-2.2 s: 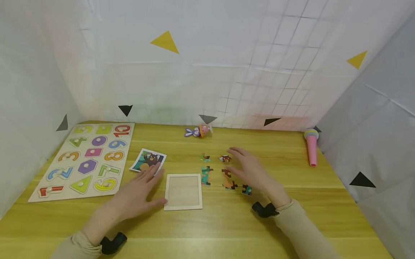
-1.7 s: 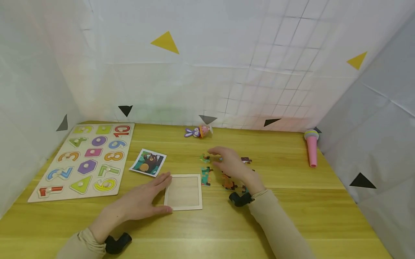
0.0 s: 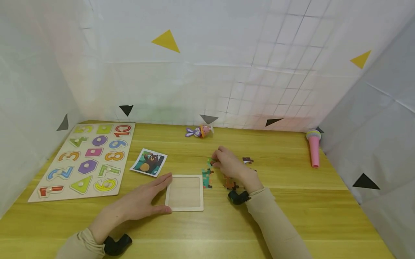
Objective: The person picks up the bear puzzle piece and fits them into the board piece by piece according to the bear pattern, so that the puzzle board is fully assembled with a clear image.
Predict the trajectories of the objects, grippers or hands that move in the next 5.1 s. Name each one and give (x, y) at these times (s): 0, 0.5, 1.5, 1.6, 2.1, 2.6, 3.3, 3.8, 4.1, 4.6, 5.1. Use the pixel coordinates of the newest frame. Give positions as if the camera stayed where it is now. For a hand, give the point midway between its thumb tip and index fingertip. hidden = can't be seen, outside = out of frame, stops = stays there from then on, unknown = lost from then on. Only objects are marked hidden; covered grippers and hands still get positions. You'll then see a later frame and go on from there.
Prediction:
green corner puzzle piece: (211, 160) (211, 161) (195, 168) (192, 170) (181, 180) (178, 184) stops
right hand: (217, 163) (218, 161) (201, 168) (198, 170) (188, 179) (185, 183) stops

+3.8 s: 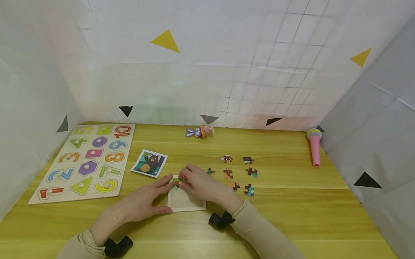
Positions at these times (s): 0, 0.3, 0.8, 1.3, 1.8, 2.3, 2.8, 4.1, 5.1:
right hand: (184, 183) (184, 182) (184, 182) (184, 181) (189, 182) (203, 173) (229, 156) (233, 160) (234, 161)

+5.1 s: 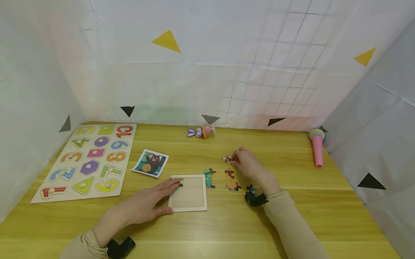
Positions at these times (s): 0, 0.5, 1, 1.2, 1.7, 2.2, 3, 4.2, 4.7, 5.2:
brown and white bear-face puzzle piece: (228, 159) (228, 159) (228, 157) (226, 156) (217, 156) (203, 159) (188, 176) (187, 181) stops
right hand: (235, 161) (236, 162) (236, 159) (234, 158) (225, 158) (212, 160) (197, 176) (195, 182) stops

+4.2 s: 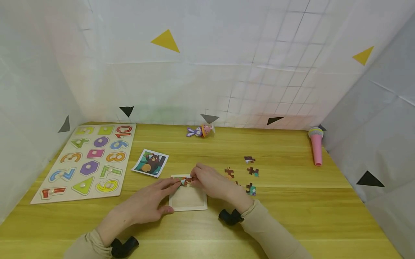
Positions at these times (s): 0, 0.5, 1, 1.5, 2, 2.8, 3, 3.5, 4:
left hand: (183, 196) (184, 195) (184, 195) (186, 196) (192, 196) stops
right hand: (195, 181) (195, 181) (194, 182) (194, 180) (197, 178) (203, 176) (208, 175) (218, 172) (246, 157)

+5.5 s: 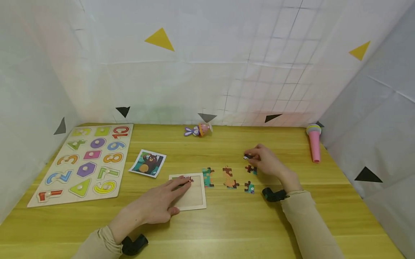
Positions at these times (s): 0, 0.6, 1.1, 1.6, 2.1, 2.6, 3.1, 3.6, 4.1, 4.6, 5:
dark purple corner puzzle piece: (249, 156) (252, 155) (252, 156) (251, 158) (251, 158) (251, 155) (250, 155) (240, 153) (220, 162) (197, 173) (194, 178)
right hand: (251, 157) (254, 157) (256, 156) (256, 158) (257, 158) (258, 155) (257, 154) (245, 154) (226, 163) (203, 174) (201, 178)

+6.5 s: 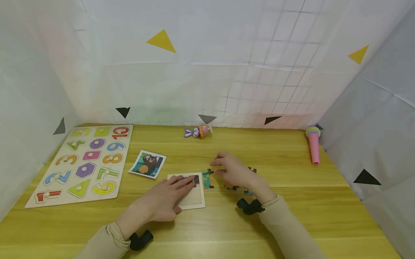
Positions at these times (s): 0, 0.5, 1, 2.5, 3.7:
teal edge puzzle piece: (207, 173) (207, 173) (209, 172) (209, 170) (192, 178)
left hand: (193, 194) (194, 194) (194, 194) (192, 195) (177, 197)
right hand: (216, 169) (212, 173) (214, 174) (215, 171) (198, 180)

